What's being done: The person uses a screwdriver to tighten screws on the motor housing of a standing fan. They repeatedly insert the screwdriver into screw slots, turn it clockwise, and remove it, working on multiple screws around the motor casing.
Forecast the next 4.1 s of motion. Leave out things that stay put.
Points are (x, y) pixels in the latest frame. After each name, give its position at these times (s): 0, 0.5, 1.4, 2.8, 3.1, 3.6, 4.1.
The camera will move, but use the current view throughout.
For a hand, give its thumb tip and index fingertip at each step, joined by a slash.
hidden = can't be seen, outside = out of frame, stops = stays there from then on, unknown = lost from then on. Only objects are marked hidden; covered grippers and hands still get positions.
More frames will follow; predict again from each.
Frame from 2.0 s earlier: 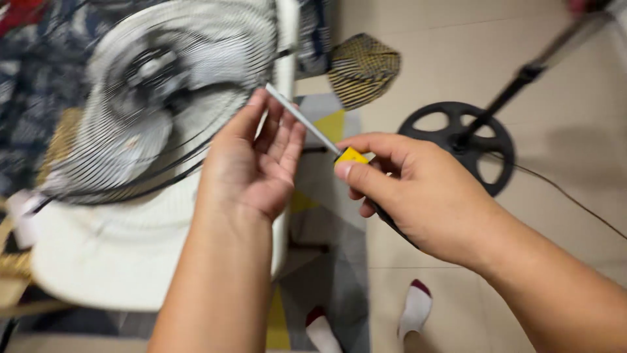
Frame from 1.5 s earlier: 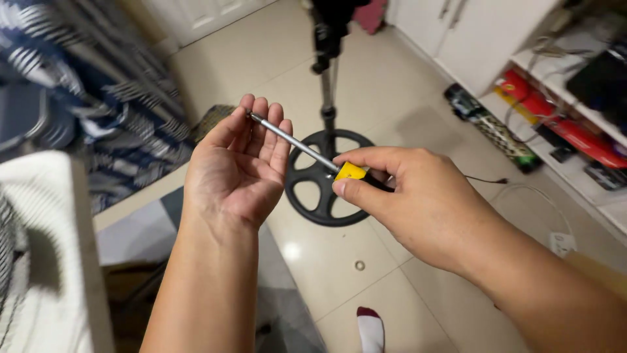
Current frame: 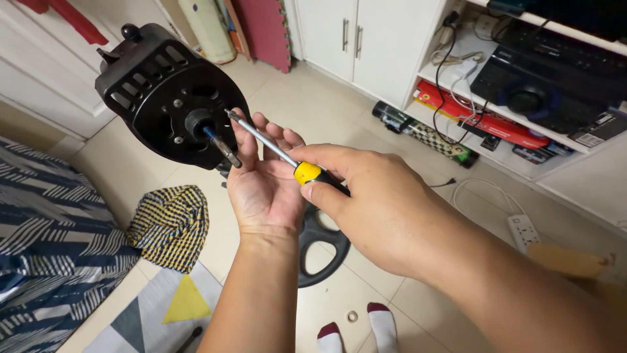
yellow and black screwdriver: (309, 174) (302, 168) (287, 167) (300, 159) (295, 165) (293, 159) (292, 157)
left hand: (249, 134)/(238, 115) (243, 132)/(235, 112) (233, 130)/(247, 115) (251, 121)/(265, 118) (248, 135)/(258, 120) (247, 130)/(259, 121) (245, 131)/(259, 115)
right hand: (314, 191)/(305, 160) (296, 177)/(287, 152) (300, 153)/(275, 175) (323, 195)/(334, 179) (326, 159)/(310, 192) (328, 154)/(304, 177) (332, 152)/(291, 175)

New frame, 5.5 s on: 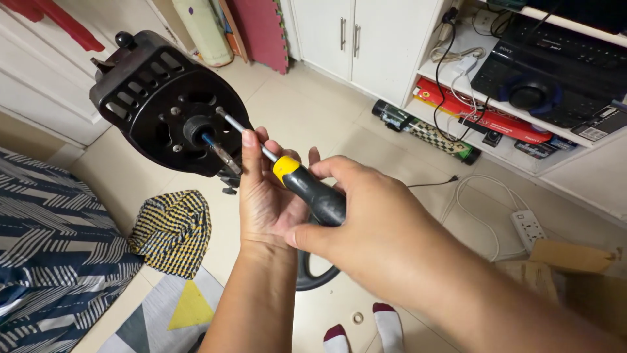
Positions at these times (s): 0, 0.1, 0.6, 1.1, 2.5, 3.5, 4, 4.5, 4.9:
left hand: (245, 132)/(260, 135) (246, 128)/(261, 136) (249, 128)/(259, 128) (239, 130)/(253, 125) (244, 127)/(259, 125) (251, 125)/(266, 131) (249, 124)/(265, 136) (243, 120)/(261, 137) (246, 117)/(260, 137)
right hand: (297, 234)/(317, 183) (296, 220)/(320, 181) (293, 215)/(318, 175) (334, 167)/(303, 183) (335, 158)/(304, 162) (297, 220)/(312, 166) (314, 202)/(325, 188) (320, 169)/(300, 173) (306, 215)/(309, 157)

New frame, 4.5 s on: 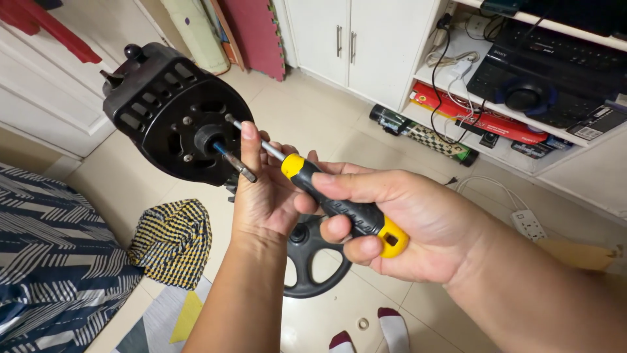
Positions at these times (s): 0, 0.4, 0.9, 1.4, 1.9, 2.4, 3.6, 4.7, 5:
yellow and black screwdriver: (303, 174) (303, 176) (305, 174) (314, 175) (331, 170) outside outside outside outside
left hand: (244, 126)/(262, 143) (247, 123)/(261, 143) (246, 120)/(263, 150) (263, 117)/(282, 119) (293, 163)/(311, 140) outside outside outside outside
right hand: (324, 174)/(303, 179) (310, 221)/(311, 162) (305, 200)/(291, 196) (321, 186)/(316, 208) (365, 195)/(335, 192) outside outside outside outside

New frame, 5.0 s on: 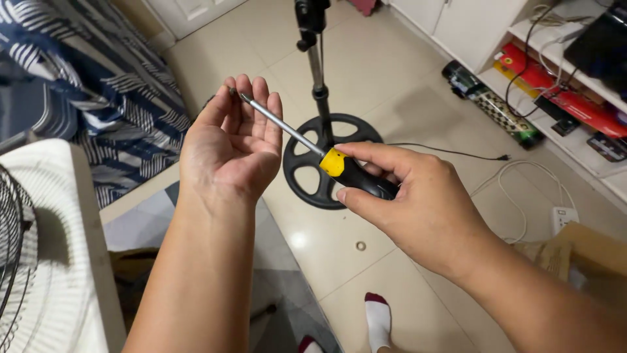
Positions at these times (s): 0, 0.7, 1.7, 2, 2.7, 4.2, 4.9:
yellow and black screwdriver: (337, 166) (362, 91) (338, 48) (339, 47) (344, 46) (335, 39) (333, 31)
small silver screw: (234, 92) outside outside hidden hidden hidden hidden
left hand: (222, 89)/(231, 83) (301, 21)/(313, 30) outside outside/(303, 1) outside outside/(317, 0) outside
right hand: (341, 198)/(340, 151) (366, 120)/(370, 89) (339, 71)/(347, 48) (342, 74)/(352, 47) (346, 74)/(355, 44) (357, 16)/(334, 38) (338, 29)/(336, 45)

